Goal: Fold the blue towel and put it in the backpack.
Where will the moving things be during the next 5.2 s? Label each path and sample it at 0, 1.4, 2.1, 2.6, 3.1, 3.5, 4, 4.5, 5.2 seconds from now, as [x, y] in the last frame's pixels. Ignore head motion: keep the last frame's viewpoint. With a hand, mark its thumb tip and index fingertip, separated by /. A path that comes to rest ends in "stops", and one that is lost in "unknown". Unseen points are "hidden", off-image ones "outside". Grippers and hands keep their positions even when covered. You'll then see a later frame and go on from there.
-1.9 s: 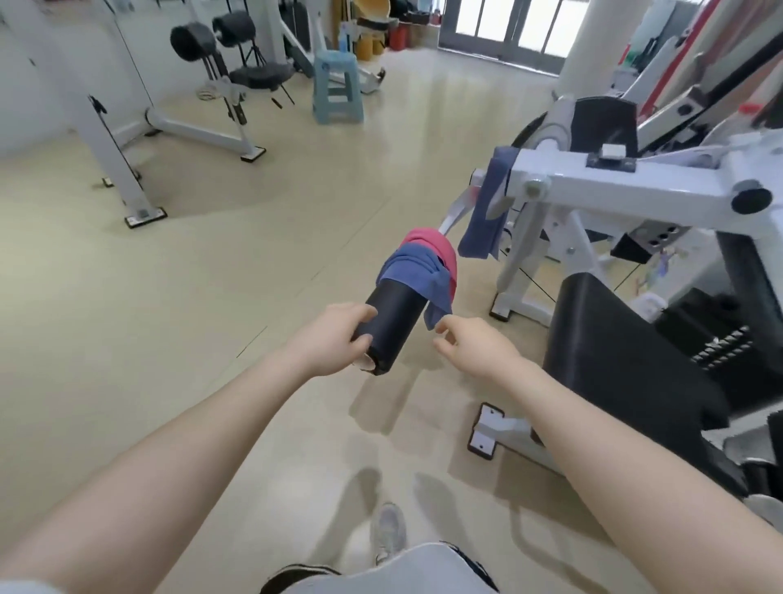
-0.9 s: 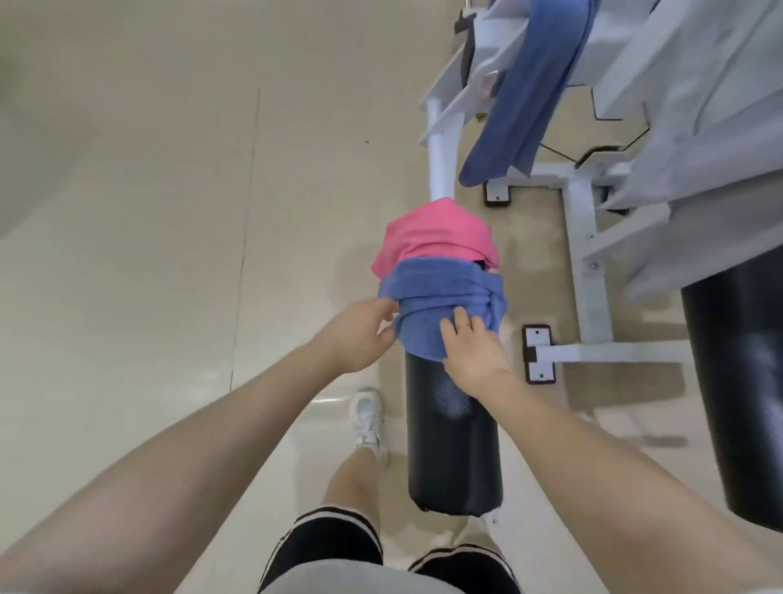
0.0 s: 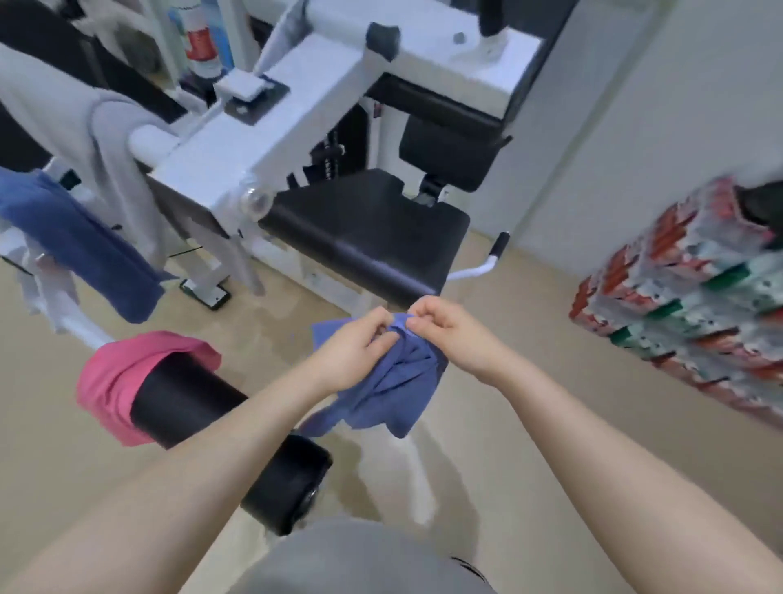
blue towel: [385, 380] outside outside outside outside outside outside outside outside
left hand: [393, 331]/[392, 339] outside outside outside outside outside outside outside outside
right hand: [403, 322]/[410, 329] outside outside outside outside outside outside outside outside

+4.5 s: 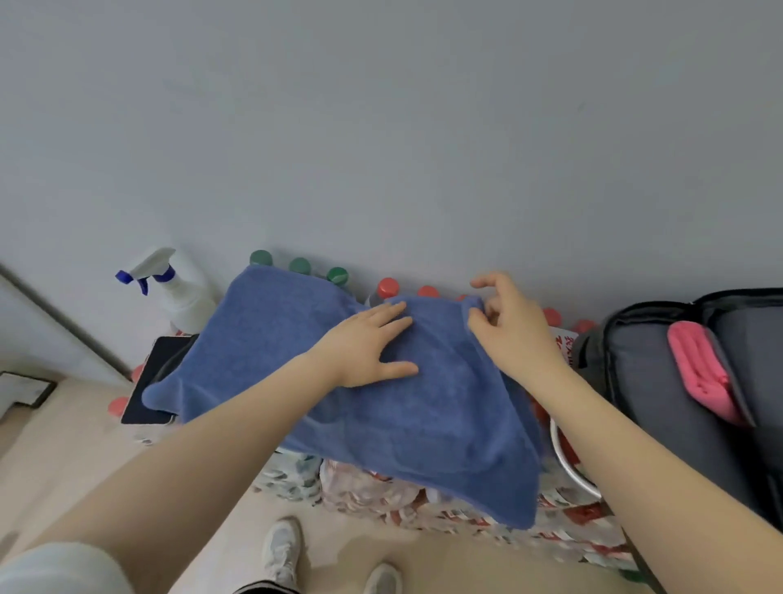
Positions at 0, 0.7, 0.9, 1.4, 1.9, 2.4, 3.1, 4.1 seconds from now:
blue towel: [373, 392] [283, 372] [280, 375] [237, 356] [233, 360] [231, 376] outside [357, 371]
left hand: [419, 366]/[412, 311] [230, 289]/[243, 296] [247, 281]/[249, 303] [223, 254]/[230, 259] [207, 246]/[226, 250] [188, 244]/[195, 250] [92, 466]/[102, 495] [274, 237]/[287, 244]
right hand: [472, 304]/[464, 288] [236, 265]/[222, 271] [242, 268]/[233, 274] [198, 251]/[180, 249] [207, 246]/[220, 248] [257, 304]/[270, 316] [542, 561]/[548, 551] [485, 296]/[486, 298]

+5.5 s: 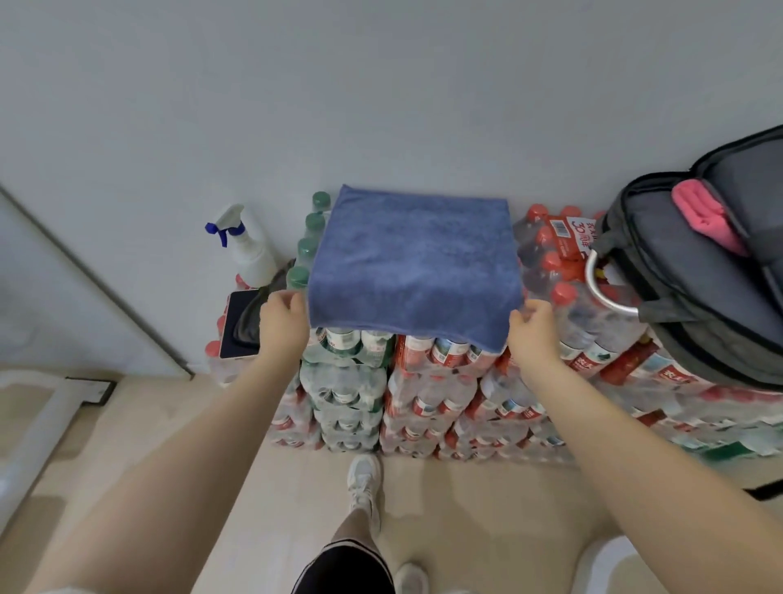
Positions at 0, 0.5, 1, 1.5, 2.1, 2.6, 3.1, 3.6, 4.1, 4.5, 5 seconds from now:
blue towel: [416, 263] [417, 266] [429, 275] [448, 299] [453, 270] [440, 257] [439, 249] [441, 247] [433, 252] [437, 251] [473, 239]
left hand: [297, 295]/[299, 301] [334, 304]/[326, 319] [334, 322]/[332, 328] [347, 342]/[359, 337] [350, 262]/[349, 281] [355, 205]/[364, 211] [362, 190]/[368, 197] [414, 226]/[411, 212] [414, 254]/[395, 209] [447, 238]/[442, 207] [513, 256]/[508, 220]
right hand: [513, 309]/[513, 304] [498, 317]/[499, 314] [520, 346]/[523, 328] [582, 341]/[576, 331] [578, 278]/[571, 275] [530, 222]/[522, 229] [517, 202]/[517, 209] [414, 231]/[411, 207] [480, 236]/[493, 215] [510, 240]/[523, 243] [541, 201]/[546, 210]

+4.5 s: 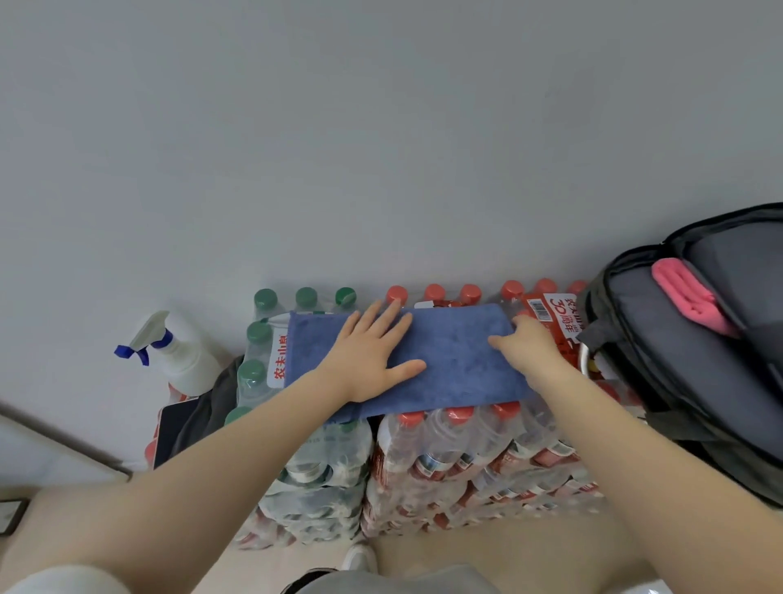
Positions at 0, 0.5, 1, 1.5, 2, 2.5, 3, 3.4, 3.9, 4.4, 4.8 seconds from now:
blue towel: [410, 359] [451, 343] [408, 355] [403, 358] [400, 353] [458, 345] [447, 348] [446, 341] [445, 332] [456, 332] [508, 319]
left hand: [424, 362]/[411, 306] [500, 367]/[485, 311] [407, 332]/[427, 317] [393, 318]/[364, 322] [366, 339]/[368, 336] [468, 301]/[467, 308] [480, 391]/[454, 290] [441, 365]/[458, 337] [445, 353]/[464, 328] [438, 398]/[480, 325] [492, 332]/[517, 284]
right hand: [491, 335]/[504, 332] [523, 298]/[531, 312] [418, 331]/[425, 328] [410, 337]/[425, 298] [418, 335]/[426, 296] [508, 298]/[485, 293] [458, 355]/[480, 311] [462, 362]/[466, 359] [459, 374]/[450, 382] [492, 391]/[464, 353] [540, 325]/[526, 296]

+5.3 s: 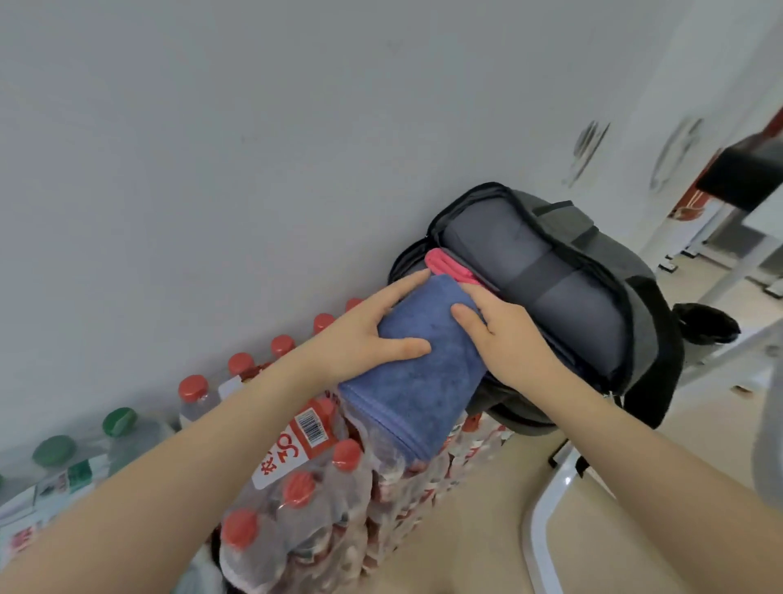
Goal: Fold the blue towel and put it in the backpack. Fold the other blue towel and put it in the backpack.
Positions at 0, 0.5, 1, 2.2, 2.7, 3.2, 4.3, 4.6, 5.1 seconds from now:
blue towel: [418, 365] [470, 341] [543, 330] [502, 302] [502, 302] hidden hidden hidden hidden
left hand: [437, 346]/[434, 271] [472, 315]/[487, 260] [545, 301]/[535, 278] [492, 319]/[462, 323] [304, 546]/[291, 543] unknown
right hand: [453, 302]/[441, 292] [539, 303]/[543, 280] [586, 245]/[582, 228] [511, 342]/[533, 294] [363, 512]/[331, 497] unknown

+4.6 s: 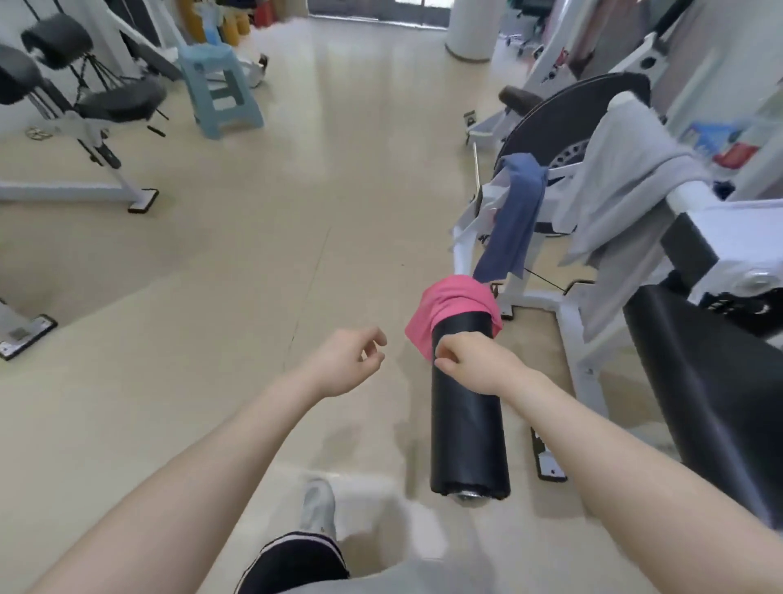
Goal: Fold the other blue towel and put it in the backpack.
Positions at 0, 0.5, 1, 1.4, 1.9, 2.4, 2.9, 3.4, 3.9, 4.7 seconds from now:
blue towel: [514, 217] [514, 217] [516, 208] [518, 195] [475, 146] [411, 266] [366, 428] outside outside hidden
left hand: [377, 348]/[382, 343] [411, 180]/[417, 181] [480, 117]/[484, 124] [498, 110]/[503, 118] [501, 42]/[504, 31] [431, 171]/[441, 153] [360, 379]/[385, 348] outside outside unknown
right hand: [440, 354]/[440, 362] [472, 199]/[467, 207] [531, 155]/[540, 159] [531, 142]/[528, 143] [488, 59]/[488, 39] [436, 176]/[439, 186] [354, 381]/[331, 376] outside outside unknown

